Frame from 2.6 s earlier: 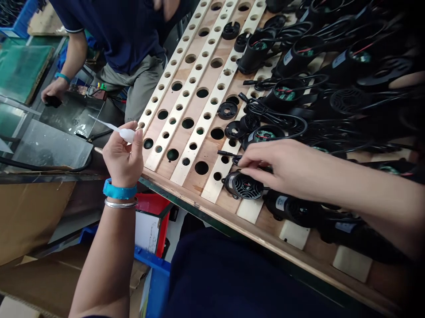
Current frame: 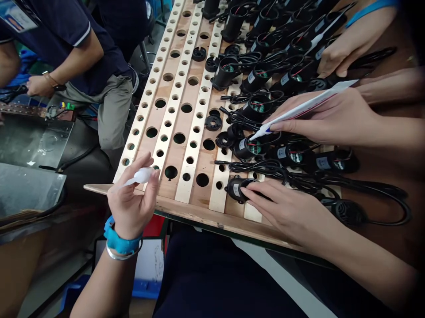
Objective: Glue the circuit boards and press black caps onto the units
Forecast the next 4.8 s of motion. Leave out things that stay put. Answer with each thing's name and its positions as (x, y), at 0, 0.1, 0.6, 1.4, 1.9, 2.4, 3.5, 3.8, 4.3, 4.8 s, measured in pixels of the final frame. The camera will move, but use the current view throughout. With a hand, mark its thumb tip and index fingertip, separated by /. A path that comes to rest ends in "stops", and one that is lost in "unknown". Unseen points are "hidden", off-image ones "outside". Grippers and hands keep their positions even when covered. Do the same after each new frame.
small white glue bottle with long nozzle: (142, 176) (142, 176) (143, 175) (266, 221) (281, 232) (314, 244) (320, 246) (321, 245) (319, 244) (314, 243)
left hand: (158, 176)/(156, 162) (158, 176)/(155, 161) (159, 176)/(157, 164) (244, 209)/(238, 177) (199, 184)/(190, 166) (212, 196)/(206, 187) (235, 183)/(239, 180) (234, 186)/(236, 178) (232, 173)/(232, 174) (248, 191)/(228, 177)
right hand: (261, 199)/(244, 192) (261, 199)/(244, 193) (262, 201)/(242, 197) (252, 229)/(255, 228) (262, 238)/(266, 235) (288, 240)/(290, 235) (294, 234)/(300, 235) (295, 233)/(301, 233) (292, 232)/(302, 235) (288, 232)/(298, 235)

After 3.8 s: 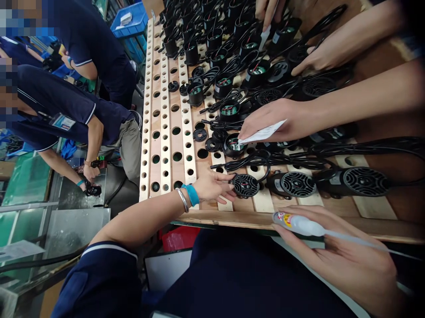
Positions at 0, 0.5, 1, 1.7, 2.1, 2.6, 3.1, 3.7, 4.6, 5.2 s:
small white glue bottle with long nozzle: (301, 224) (299, 224) (296, 224) (289, 227) outside (420, 131) (319, 110) (257, 111) (284, 105) (255, 109)
left hand: (234, 186)/(238, 178) (229, 175)/(233, 175) (246, 188)/(231, 178) (195, 149)/(182, 173) (178, 173)/(185, 185) (232, 192)/(217, 180) (201, 200)/(197, 187) (206, 214)/(204, 202) (202, 214)/(204, 195) (202, 215)/(203, 195)
right hand: (279, 219)/(280, 217) (278, 218)/(281, 219) (276, 219)/(279, 219) (271, 225)/(272, 219) (383, 231)/(369, 211) outside (306, 96)/(338, 116) (243, 117)/(260, 123) (269, 109)/(279, 118) (237, 116)/(260, 119)

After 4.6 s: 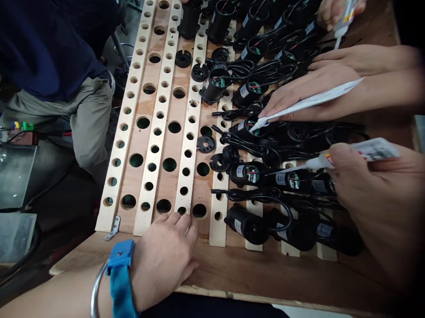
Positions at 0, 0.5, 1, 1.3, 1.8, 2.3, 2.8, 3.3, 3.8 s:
small white glue bottle with long nozzle: (352, 154) (317, 144) (335, 158) (346, 167) (275, 162) (257, 157) (253, 155) (251, 156) (259, 156)
left hand: (197, 260)/(196, 225) (195, 261)/(194, 223) (194, 259)/(195, 220) (185, 250)/(189, 216) (174, 197)/(178, 179) (184, 200)/(167, 182) (173, 181)/(166, 191) (171, 193)/(170, 187) (186, 185)/(171, 179)
right hand: (325, 148)/(333, 165) (286, 143)/(311, 159) unknown

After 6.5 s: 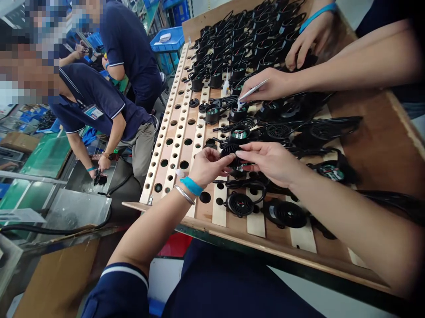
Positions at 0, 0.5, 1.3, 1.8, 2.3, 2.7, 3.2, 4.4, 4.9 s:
round black grille cap: (230, 155) (230, 158) (238, 164) (245, 163) (248, 163) (247, 161) hidden (250, 162) (249, 163)
left hand: (236, 154)/(221, 154) (236, 170)/(234, 151) (237, 174)/(233, 159) (242, 173)/(245, 158) (241, 175)/(248, 160) (247, 172)/(249, 157) (226, 186)/(230, 173) (247, 173)/(247, 164) (246, 176)/(243, 163)
right hand: (232, 152)/(234, 152) (241, 139)/(240, 147) (262, 164)/(263, 169) (260, 163)/(264, 169) (259, 162)/(262, 168) (259, 162)/(262, 168) (256, 162)/(264, 168) (258, 163)/(267, 168) (257, 162)/(261, 168)

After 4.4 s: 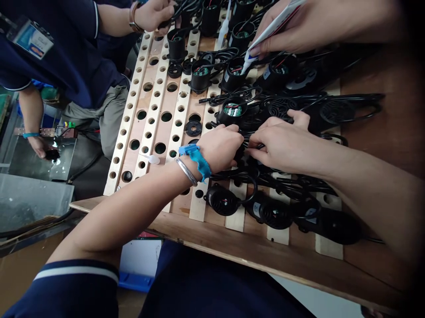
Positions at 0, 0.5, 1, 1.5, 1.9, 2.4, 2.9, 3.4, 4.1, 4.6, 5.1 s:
round black grille cap: (239, 150) (234, 152) (231, 151) (229, 149) (227, 148) (232, 152) (232, 151) (234, 154) (236, 155) (231, 151) (227, 155)
left hand: (232, 162)/(233, 151) (231, 166)/(229, 149) (231, 162)/(229, 148) (225, 173)/(230, 151) (227, 173)/(228, 152) (228, 170)/(229, 153) (228, 168)/(229, 152) (227, 168)/(231, 152) (230, 168)/(233, 153) (229, 175)/(231, 153) (232, 183)/(229, 166)
right hand: (246, 149)/(255, 156) (246, 148)/(248, 156) (240, 165)/(231, 161) (243, 165)/(231, 160) (241, 165)/(227, 159) (241, 168)/(232, 160) (259, 176)/(247, 164) (245, 160)/(237, 153) (245, 149)/(247, 156) (239, 162)/(229, 156) (239, 169)/(222, 159)

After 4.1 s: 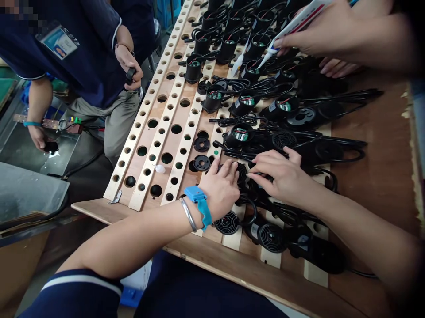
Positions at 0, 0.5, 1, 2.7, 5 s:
round black grille cap: (241, 175) (236, 171) (231, 173) (235, 180) (235, 170)
left hand: (235, 187)/(238, 172) (233, 194)/(236, 172) (235, 202)/(233, 184) (225, 192)/(230, 174) (251, 264)/(252, 231)
right hand: (250, 171)/(251, 177) (243, 182)/(234, 175) (241, 188)/(225, 176) (245, 185)/(232, 174) unknown

